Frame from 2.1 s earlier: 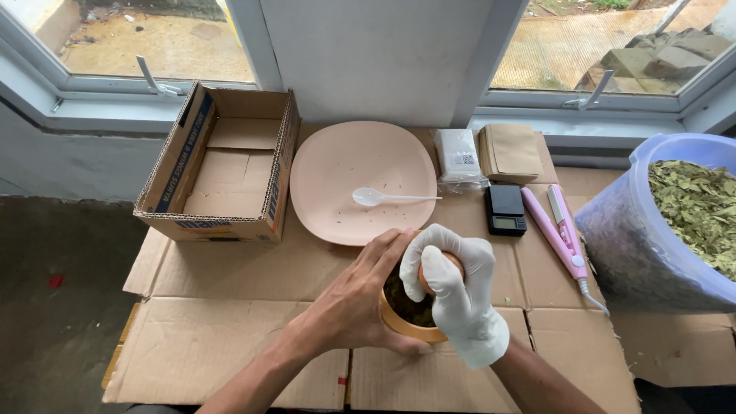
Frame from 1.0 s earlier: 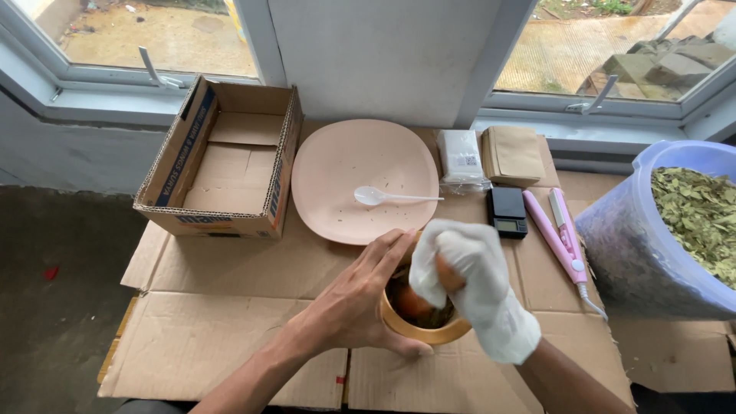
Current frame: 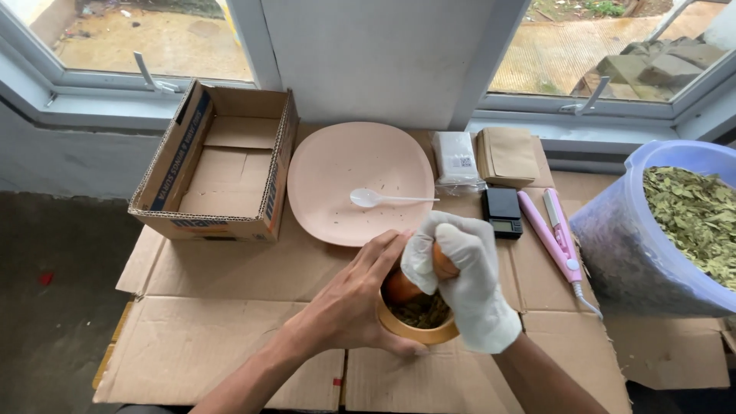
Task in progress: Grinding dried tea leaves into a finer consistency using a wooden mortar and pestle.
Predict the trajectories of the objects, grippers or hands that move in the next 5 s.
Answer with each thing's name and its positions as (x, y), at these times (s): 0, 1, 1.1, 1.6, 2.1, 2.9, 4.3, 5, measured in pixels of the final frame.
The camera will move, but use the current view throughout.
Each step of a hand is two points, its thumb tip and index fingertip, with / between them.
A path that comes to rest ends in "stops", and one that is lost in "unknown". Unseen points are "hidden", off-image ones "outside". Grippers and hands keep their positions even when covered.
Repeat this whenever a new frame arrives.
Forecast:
wooden pestle: (425, 273) (443, 278) (427, 287) (420, 281) (449, 273) (427, 272) (437, 287) (424, 275)
right hand: (430, 244)/(422, 268) (435, 245)/(429, 280) (412, 244)/(415, 290) (407, 257)/(418, 293) (432, 250)/(419, 280) (426, 236)/(419, 270) (430, 249)/(425, 288) (426, 235)/(417, 271)

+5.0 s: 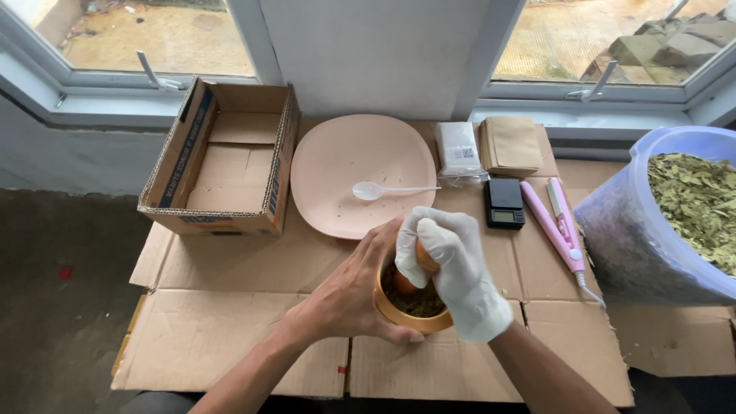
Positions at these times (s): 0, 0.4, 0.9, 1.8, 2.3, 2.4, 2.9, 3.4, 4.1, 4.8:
wooden pestle: (417, 266) (421, 273) (415, 259) (421, 281) (412, 275) (416, 260) (414, 261) (409, 262) (418, 265) (429, 282)
right hand: (418, 227)/(411, 262) (416, 239)/(415, 274) (425, 215)/(410, 248) (412, 242)/(406, 282) (391, 261)/(407, 287) (402, 245)/(411, 280) (395, 245)/(405, 275) (406, 237)/(401, 259) (401, 230)/(405, 268) (424, 249)/(422, 267)

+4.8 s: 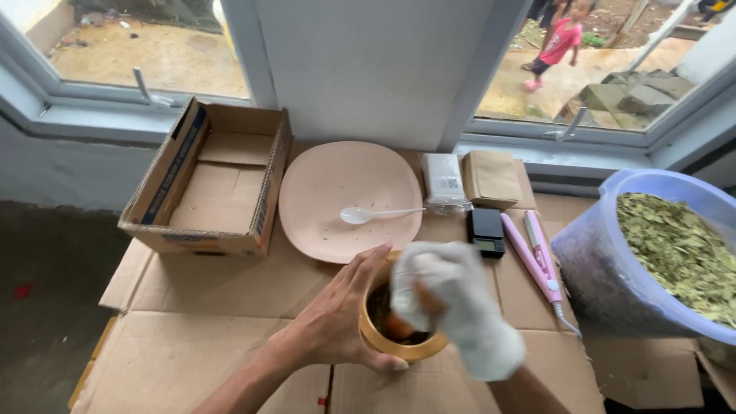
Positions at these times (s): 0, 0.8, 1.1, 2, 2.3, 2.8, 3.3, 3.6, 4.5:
wooden pestle: (416, 308) (410, 289) (421, 291) (412, 302) (417, 294) (412, 307) (410, 309) (416, 297) (417, 297)
right hand: (412, 275)/(409, 293) (408, 244)/(397, 281) (421, 244)/(410, 279) (397, 253)/(393, 293) (399, 261)/(405, 301) (397, 260)/(406, 302) (404, 262)/(397, 307) (407, 250)/(401, 293) (419, 245)/(409, 279)

